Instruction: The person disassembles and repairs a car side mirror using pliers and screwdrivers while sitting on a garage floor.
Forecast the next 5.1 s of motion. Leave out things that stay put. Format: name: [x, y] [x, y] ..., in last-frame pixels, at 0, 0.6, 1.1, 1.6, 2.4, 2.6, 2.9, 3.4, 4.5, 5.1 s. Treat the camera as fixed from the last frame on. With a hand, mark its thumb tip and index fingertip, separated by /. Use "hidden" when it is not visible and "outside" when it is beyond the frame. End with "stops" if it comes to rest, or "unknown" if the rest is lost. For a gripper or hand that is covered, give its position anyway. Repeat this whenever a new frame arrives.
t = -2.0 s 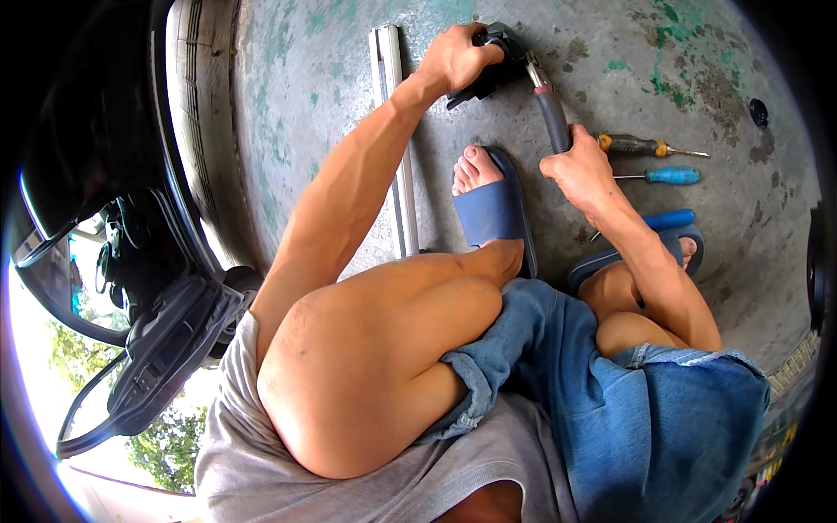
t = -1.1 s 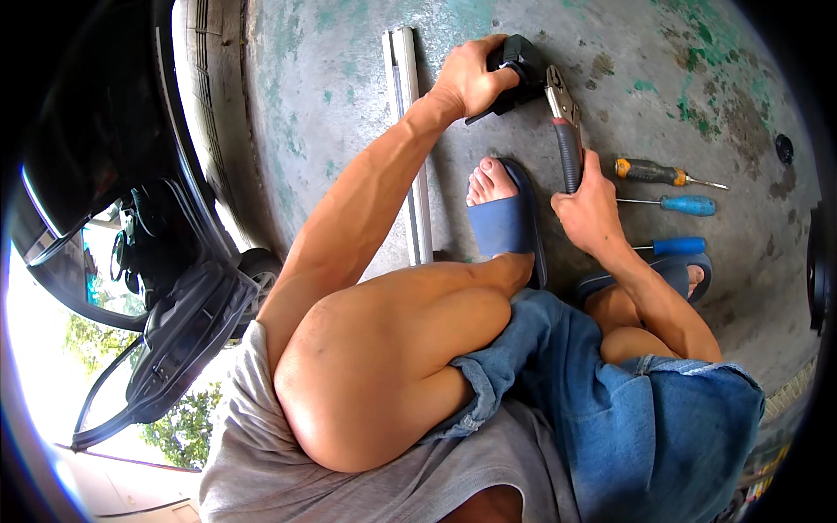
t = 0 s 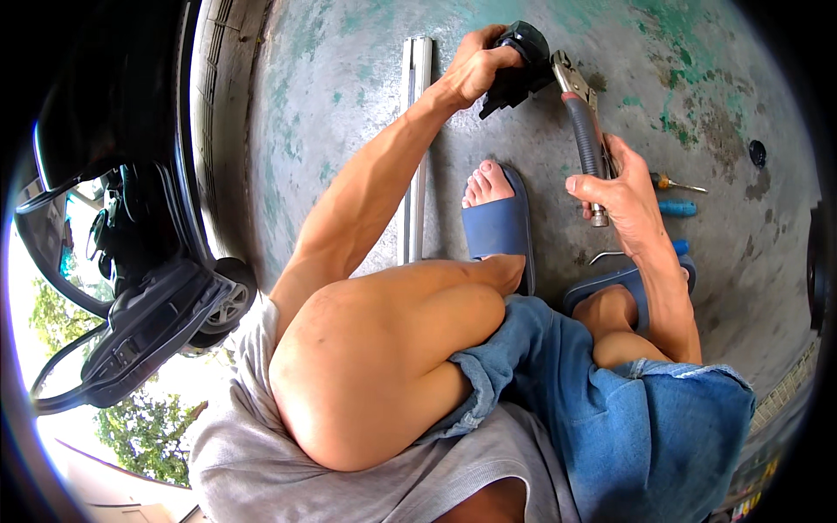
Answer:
black plastic mount housing: [518, 65] [554, 30] [537, 55] [545, 58] [556, 156] [547, 206] [550, 224] [553, 255] [570, 250] [571, 251]
locking pliers with red and gray grip: [583, 123] [619, 121] [628, 129] [641, 134] [649, 160] [644, 178] [637, 181] [621, 200] [625, 204] [625, 208]
left hand: [520, 60]/[518, 40] [549, 65]/outside [534, 51]/[564, 27] [546, 93]/[551, 15] [508, 82]/[582, 108] [557, 170]/[575, 178] [581, 199]/[602, 197] [576, 222]/[587, 219] [599, 221]/[601, 215] [594, 216]/[589, 219]
right hand: [571, 182]/[580, 143] [605, 192]/[615, 153] [628, 191]/[644, 140] [640, 193]/[656, 138] [654, 170]/[670, 150] [655, 179]/[667, 160] [652, 189]/[658, 156] [628, 207]/[634, 173] [627, 216]/[637, 180] [623, 221]/[628, 188]

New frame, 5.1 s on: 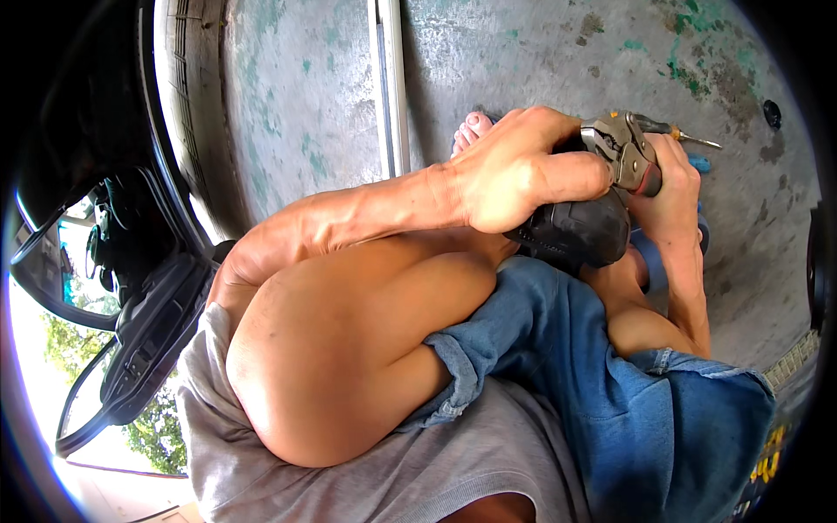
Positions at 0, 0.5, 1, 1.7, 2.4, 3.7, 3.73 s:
black plastic mount housing: [575, 220] [530, 141] [536, 56] [543, 52] [531, 54] [542, 55] [546, 54]
locking pliers with red and gray grip: [633, 163] [616, 131] [606, 113] [596, 114] [577, 113] [601, 109] [604, 108]
left hand: [602, 181]/[595, 180] [548, 69]/[570, 99] [564, 105]/[510, 17] [548, 70]/[514, 21] [521, 58]/[510, 30] [529, 43]/[518, 38] [526, 42]/[517, 37]
right hand: [631, 177]/[637, 141] [634, 167]/[639, 140] [614, 172]/[623, 154] [594, 164]/[600, 153] [577, 163]/[590, 149] [619, 160]/[631, 147] [619, 158]/[630, 144]

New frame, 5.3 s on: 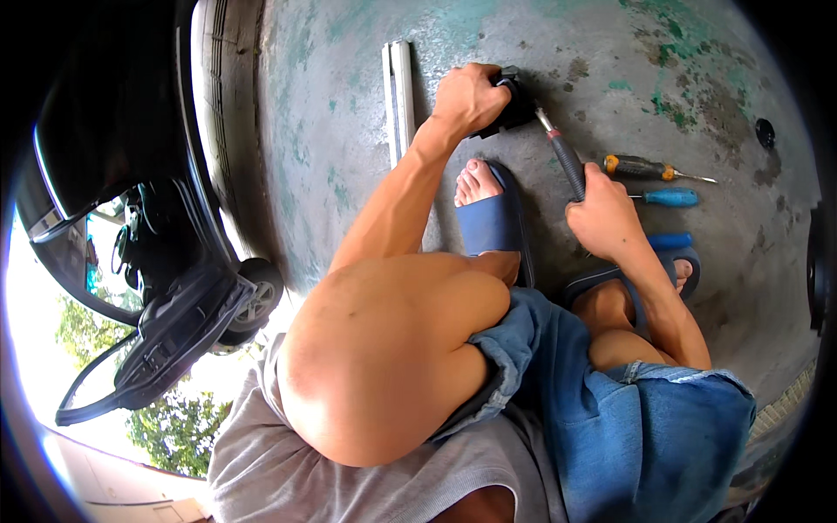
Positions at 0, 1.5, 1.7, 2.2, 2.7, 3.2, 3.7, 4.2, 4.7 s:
locking pliers with red and gray grip: [560, 145] [554, 160] [552, 156] [550, 156] [553, 158] [549, 150] [557, 161] [554, 165] [553, 150]
right hand: [583, 205]/[590, 189] [580, 216]/[582, 188] [577, 213]/[578, 180] [579, 213]/[575, 173] [581, 212]/[578, 171] [575, 204]/[580, 181] [582, 213]/[581, 181] [578, 217]/[581, 178] [582, 205]/[584, 184]

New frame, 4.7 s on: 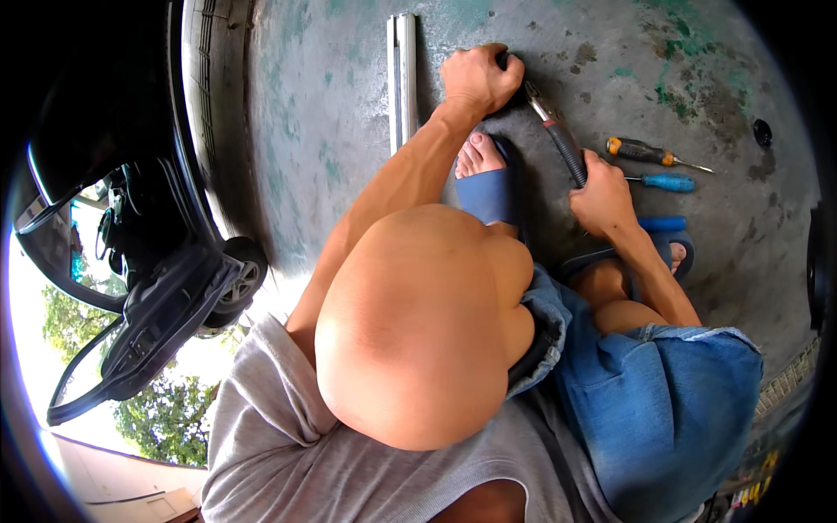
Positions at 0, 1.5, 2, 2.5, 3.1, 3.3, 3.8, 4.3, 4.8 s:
black plastic mount housing: [509, 77] [502, 89] [483, 80] [474, 90] [462, 93] [470, 113] [491, 118] [517, 117] [474, 72]
locking pliers with red and gray grip: [556, 131] [566, 129] [569, 122] [570, 136] [567, 133] [569, 147] [578, 151] [590, 159] [565, 120]
left hand: [514, 61]/[501, 52] [503, 47]/[509, 57] [478, 33]/[498, 55] [481, 56]/[482, 64] [470, 76]/[471, 65] [477, 93]/[471, 76] [497, 96]/[488, 79] [522, 94]/[513, 82] [477, 43]/[488, 41]
right hand: [582, 186]/[584, 166] [580, 184]/[587, 145] [588, 176]/[594, 132] [586, 188]/[594, 152] [584, 185]/[590, 147] [586, 193]/[592, 160] [587, 205]/[596, 174] [594, 217]/[605, 192] [573, 196]/[592, 166]

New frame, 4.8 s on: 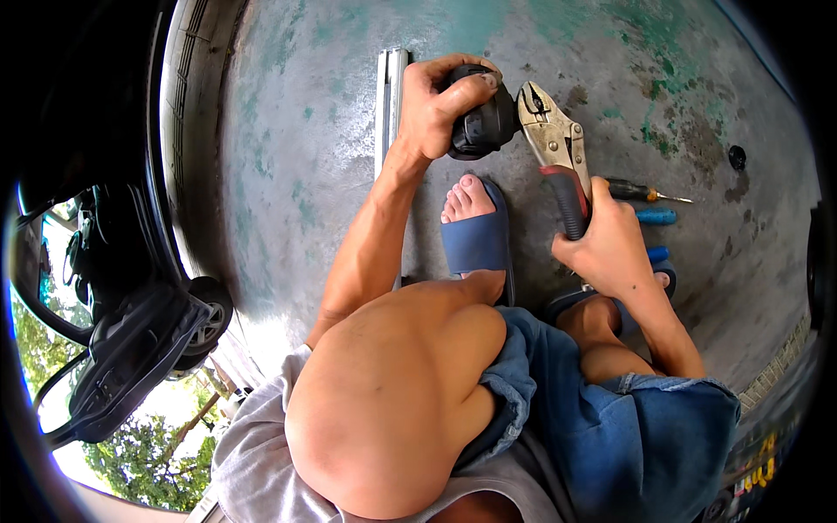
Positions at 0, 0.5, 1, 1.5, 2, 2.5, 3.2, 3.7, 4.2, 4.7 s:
black plastic mount housing: [480, 115] [481, 111] [467, 120] [519, 109] [534, 129] [548, 129] [532, 105] [579, 75] [560, 84] [561, 110]
locking pliers with red and gray grip: [561, 165] [566, 190] [565, 201] [603, 206] [607, 213] [615, 223] [610, 205] [649, 197] [629, 189] [572, 212]
left hand: [488, 86]/[494, 83] [482, 92]/[502, 78] [475, 84]/[498, 88] [533, 52]/[554, 75] [541, 68]/[554, 86] [564, 99]/[566, 85] [554, 57]/[559, 74] [504, 19]/[544, 33] [544, 134]/[542, 59] [576, 128]/[565, 58]
right hand: [570, 240]/[586, 210] [560, 289]/[543, 223] [553, 301]/[542, 270] [585, 291]/[565, 284] [581, 285]/[569, 277] [587, 287]/[575, 283] [597, 254]/[581, 256] [674, 241]/[639, 240] [635, 213]/[594, 204] [562, 239]/[555, 220]

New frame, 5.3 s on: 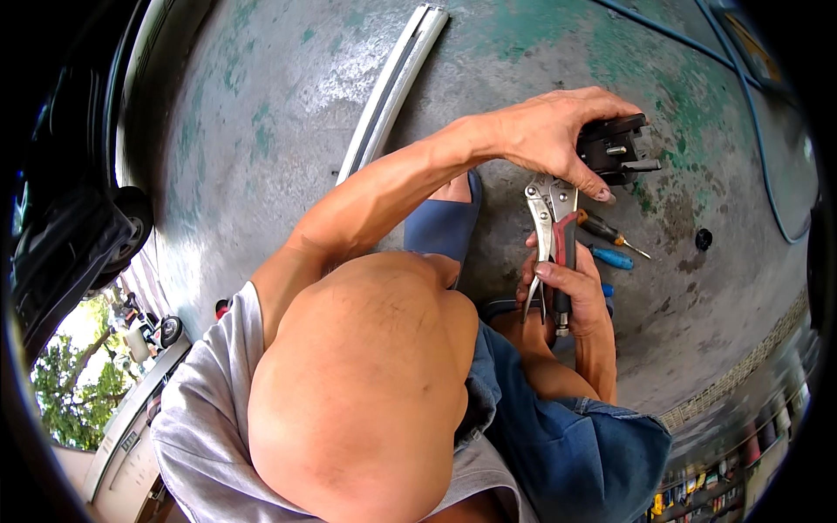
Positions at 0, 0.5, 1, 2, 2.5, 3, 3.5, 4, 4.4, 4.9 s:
black plastic mount housing: [612, 149] [614, 163] [559, 143] [555, 148] [580, 151] [594, 155] [597, 151] [599, 153] stops
locking pliers with red and gray grip: [555, 235] [555, 245] [537, 229] [544, 221] stops
left hand: [603, 200]/[641, 119] [602, 202]/[652, 142] [560, 173]/[576, 121] [556, 171]/[571, 126] [573, 171]/[586, 125] [579, 175]/[591, 126] stops
right hand: [540, 268]/[531, 241] [537, 276]/[531, 248] [536, 245]/[526, 246] [688, 236]/[708, 237] [690, 239]/[704, 239] [583, 220]/[601, 187] [581, 206]/[591, 168] [581, 206]/[595, 173] [580, 205]/[597, 170] [583, 202]/[599, 164]

